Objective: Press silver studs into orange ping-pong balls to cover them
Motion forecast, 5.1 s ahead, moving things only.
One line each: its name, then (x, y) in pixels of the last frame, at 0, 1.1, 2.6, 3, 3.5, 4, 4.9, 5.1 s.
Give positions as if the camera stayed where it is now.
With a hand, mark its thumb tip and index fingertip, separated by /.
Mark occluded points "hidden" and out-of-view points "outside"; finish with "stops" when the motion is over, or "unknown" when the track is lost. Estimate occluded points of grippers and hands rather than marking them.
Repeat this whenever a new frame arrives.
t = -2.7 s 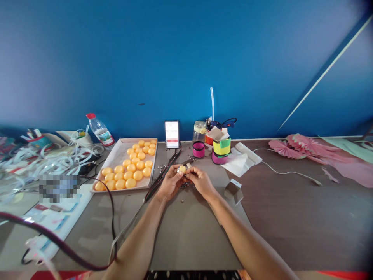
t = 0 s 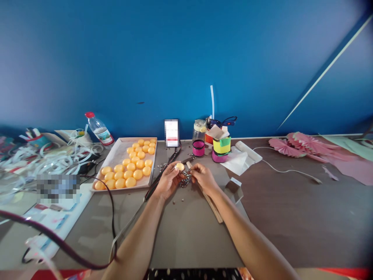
orange ping-pong ball with silver studs: (180, 166) (182, 169) (183, 169) (183, 170) (184, 172) (175, 165) (169, 165) (169, 163)
small hammer with wooden handle: (189, 166) (189, 166) (189, 166) (189, 166) (189, 166) (192, 169) (182, 169) (182, 169)
left hand: (180, 168)/(180, 163) (183, 171)/(185, 166) (179, 169)/(186, 165) (181, 171)/(187, 168) (183, 173)/(186, 167) (172, 164)/(177, 164) (166, 161)/(171, 164) (164, 160)/(169, 165)
right hand: (189, 171)/(191, 172) (187, 172)/(188, 173) (187, 172)/(189, 173) (187, 174)/(189, 175) (186, 174)/(191, 175) (194, 177)/(195, 172) (189, 176)/(185, 178) (190, 176)/(187, 180)

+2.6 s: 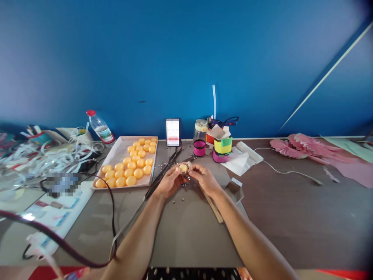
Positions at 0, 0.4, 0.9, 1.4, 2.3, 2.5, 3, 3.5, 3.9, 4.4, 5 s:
orange ping-pong ball with silver studs: (184, 168) (184, 170) (185, 171) (176, 165) (170, 164) stops
small hammer with wooden handle: (190, 165) (190, 165) (190, 165) (193, 168) (183, 169) (184, 169) (186, 166) (182, 168) (179, 169) (184, 166) (192, 166)
left hand: (180, 168)/(187, 165) (182, 171)/(188, 167) (184, 172)/(187, 167) (173, 163)/(178, 164) (167, 160)/(172, 164) (165, 159)/(170, 164) (164, 159)/(169, 164) (164, 159)/(170, 163) (166, 159)/(171, 163) (163, 159)/(168, 165) (169, 161)/(170, 159)
right hand: (188, 171)/(190, 173) (188, 173)/(190, 174) (187, 173)/(192, 174) (195, 176)/(196, 172) (190, 176)/(186, 178) (191, 175)/(188, 179) (191, 175)/(187, 178) (189, 176)/(184, 178) (187, 177)/(182, 179) (189, 175)/(184, 178) (197, 173)/(195, 170)

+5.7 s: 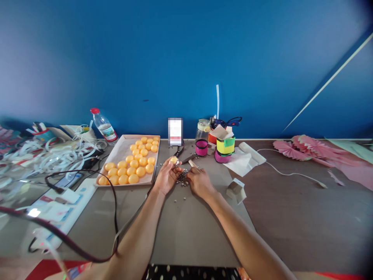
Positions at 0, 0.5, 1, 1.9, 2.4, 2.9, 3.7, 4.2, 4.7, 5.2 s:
orange ping-pong ball with silver studs: (174, 161) (177, 162) (182, 166) (179, 164) (184, 167) (185, 167) (186, 170) (178, 164) stops
left hand: (173, 161)/(175, 158) (176, 163)/(177, 157) (180, 167)/(184, 159) (178, 164)/(181, 157) (181, 167)/(186, 161) (182, 167)/(188, 163) (186, 170)/(190, 165) (172, 161)/(181, 163) stops
right hand: (189, 177)/(187, 180) (189, 178)/(187, 181) (192, 169)/(192, 172) (190, 169)/(191, 172) (192, 170)/(193, 169) (190, 170)/(191, 171) (189, 172)/(193, 173) (189, 179)/(186, 177) (187, 181)/(186, 182) (189, 174)/(186, 176)

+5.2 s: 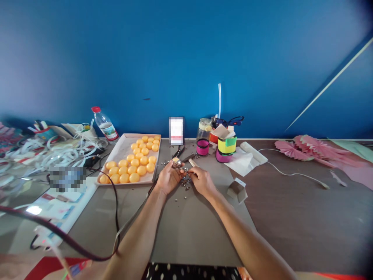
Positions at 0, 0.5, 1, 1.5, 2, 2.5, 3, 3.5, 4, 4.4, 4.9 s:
orange ping-pong ball with silver studs: (177, 163) (183, 165) (184, 166) (185, 167) (186, 166) (176, 163) (177, 163) (179, 163) (182, 164) (184, 165) (185, 166)
left hand: (174, 160)/(179, 162) (180, 162)/(185, 166) (184, 165)/(188, 168) (187, 167)/(187, 168) (187, 166)/(187, 167) (172, 159)/(178, 160) (175, 161)/(179, 162) (178, 163)/(178, 154) (180, 166)/(182, 158) (185, 168)/(186, 161) (188, 169)/(185, 162)
right hand: (190, 173)/(187, 175) (189, 169)/(190, 170) (189, 169)/(190, 170) (190, 170)/(193, 172) (191, 168)/(194, 171) (189, 180)/(186, 180) (191, 175)/(186, 176) (190, 170)/(188, 169) (193, 168)/(194, 167) (190, 169)/(191, 170) (190, 169)/(191, 172)

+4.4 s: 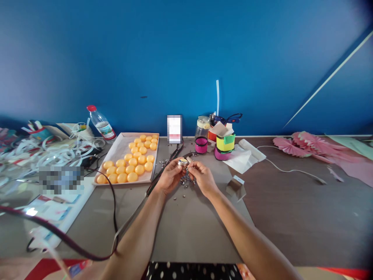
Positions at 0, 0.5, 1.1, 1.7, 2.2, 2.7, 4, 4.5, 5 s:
orange ping-pong ball with silver studs: (182, 163) (183, 164) (185, 165) (174, 158) (176, 160) (178, 160) (179, 160) (181, 162) (184, 164)
left hand: (183, 166)/(184, 160) (186, 168)/(184, 161) (188, 168)/(185, 162) (170, 158)/(172, 153) (175, 161)/(176, 156) (176, 162)/(176, 156) (178, 163)/(178, 156) (181, 164)/(181, 158) (184, 166)/(184, 160)
right hand: (188, 167)/(189, 168) (188, 168)/(189, 170) (189, 166)/(191, 167) (188, 179)/(185, 178) (187, 176)/(185, 172) (188, 174)/(186, 175) (191, 165)/(189, 166) (190, 167)/(191, 166) (189, 167)/(190, 169)

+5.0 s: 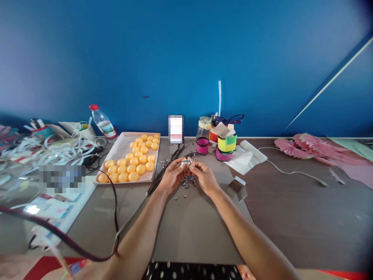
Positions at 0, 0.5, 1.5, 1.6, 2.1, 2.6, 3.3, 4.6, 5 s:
right hand: (190, 167)/(191, 169) (191, 167)/(193, 168) (190, 167)/(193, 169) (190, 166)/(194, 168) (190, 177)/(186, 176) (191, 174)/(188, 175) (191, 168)/(191, 167) (191, 170)/(188, 168) (187, 176)/(185, 178)

